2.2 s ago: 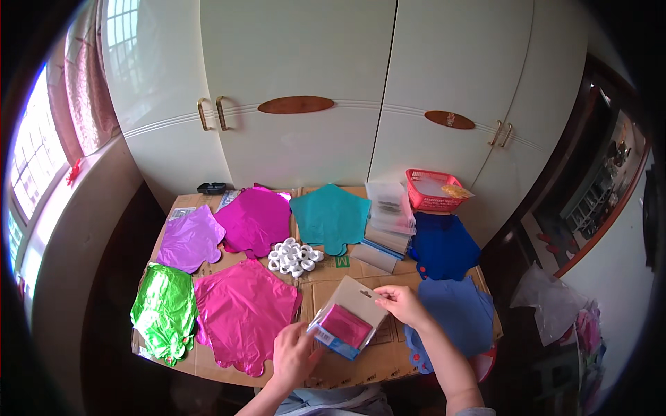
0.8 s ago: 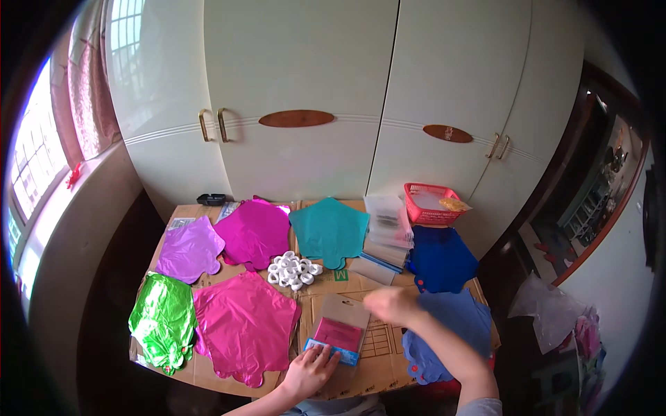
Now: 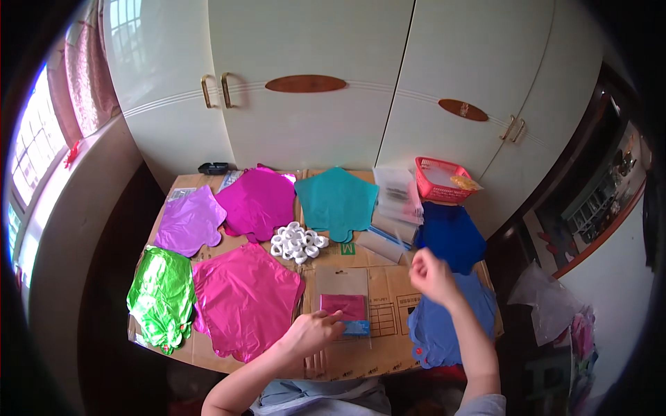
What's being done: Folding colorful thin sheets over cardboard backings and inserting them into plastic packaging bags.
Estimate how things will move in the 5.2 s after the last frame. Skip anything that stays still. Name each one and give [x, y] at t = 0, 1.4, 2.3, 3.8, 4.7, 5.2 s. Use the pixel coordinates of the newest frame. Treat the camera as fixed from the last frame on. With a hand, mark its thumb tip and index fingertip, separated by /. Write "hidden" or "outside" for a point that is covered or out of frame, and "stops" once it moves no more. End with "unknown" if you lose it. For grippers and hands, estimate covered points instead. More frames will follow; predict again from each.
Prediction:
left hand: [336, 333]/[337, 326] [337, 341]/[347, 324] [337, 337]/[344, 315] [289, 323]/[291, 323] [318, 331]/[309, 331] [326, 329]/[313, 326]
right hand: [414, 269]/[416, 265] [360, 361]/[366, 337] [368, 338]/[367, 331] [365, 345]/[362, 327] [362, 335]/[368, 331] [363, 323]/[376, 303]

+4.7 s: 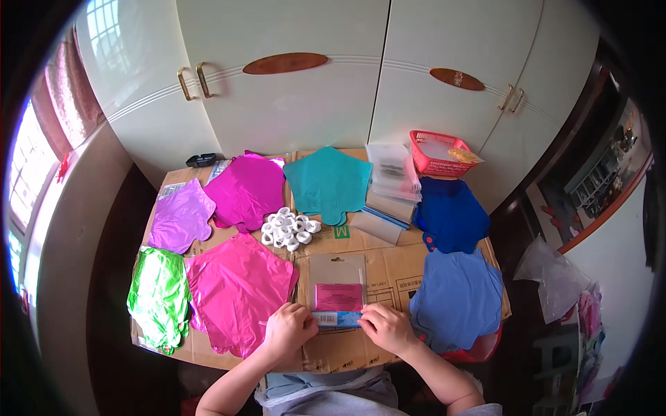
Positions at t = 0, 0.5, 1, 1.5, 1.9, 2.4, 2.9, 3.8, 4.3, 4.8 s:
clear packet with cardboard backing and folded pink sheets: [338, 291] [337, 289] [370, 280] [509, 311] hidden hidden hidden hidden hidden hidden
left hand: [314, 320]/[306, 321] [322, 318]/[309, 316] [317, 315]/[320, 316] [308, 336]/[310, 334] [275, 373]/[276, 367] [220, 393]/[220, 393] [214, 404]/[218, 400] [177, 365]/[174, 363] [234, 341]/[228, 330] [241, 331]/[226, 317]
right hand: [360, 322]/[366, 318] [360, 310]/[372, 289] [390, 316]/[391, 315] [509, 326]/[512, 323] [522, 319]/[526, 315] [270, 344]/[261, 328] [234, 339]/[238, 335] [232, 329]/[239, 319] [234, 322]/[234, 317] [240, 314]/[234, 308]

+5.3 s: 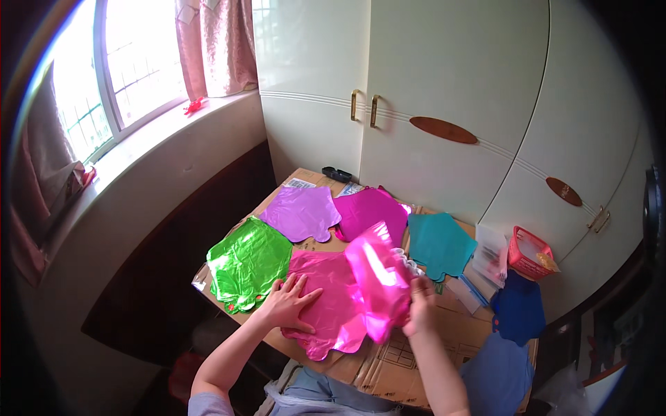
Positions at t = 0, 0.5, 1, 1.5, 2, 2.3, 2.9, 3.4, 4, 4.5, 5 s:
pink foil sheet: [379, 279] [471, 288] [427, 341] stops
light blue foil sheet: [497, 374] [497, 374] [497, 374] [497, 374] [497, 374] [500, 377] [504, 375] [516, 405] [584, 350] [523, 309] [525, 304]
left hand: [314, 332]/[322, 289] [310, 331]/[319, 288] [370, 350]/[385, 328] [392, 368]/[417, 349] [438, 383]/[453, 372] [441, 380]/[456, 370] [468, 367]/[472, 355] [456, 378]/[475, 351] [456, 378]/[477, 351] [459, 376]/[478, 350] [492, 321]/[507, 297]
right hand: [416, 278]/[412, 277] [451, 337]/[456, 329] [379, 385]/[381, 371] [458, 391]/[468, 384] [461, 384]/[467, 382] [461, 384]/[466, 386] [485, 387]/[483, 386] outside/[537, 415] [568, 337]/[567, 331] [493, 308]/[497, 312] [503, 306]/[504, 310]

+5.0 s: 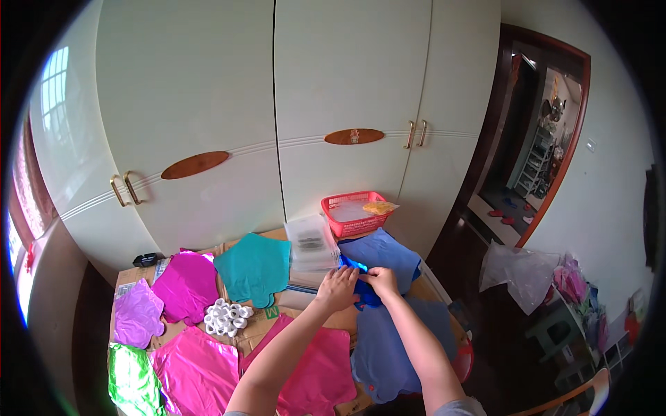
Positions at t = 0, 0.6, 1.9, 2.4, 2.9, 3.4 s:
light blue foil sheet: [383, 257] hidden [264, 260] [280, 252] [245, 258] [211, 264]
dark blue foil sheet: [357, 266] [428, 238] [204, 258] [210, 248] [294, 163] [155, 260]
teal foil sheet: [253, 267] [253, 267] [253, 267] [244, 270] [295, 200] hidden
left hand: [358, 296]/[355, 267] [365, 300]/[365, 282] [236, 290]/[237, 288] [244, 288]/[234, 281] [246, 295]/[235, 277] [173, 320]/[174, 315]
right hand: [360, 275]/[365, 277] [445, 219]/[448, 215] [243, 290]/[251, 285] [254, 265]/[261, 267] [310, 165]/[313, 166] [188, 285]/[192, 288]

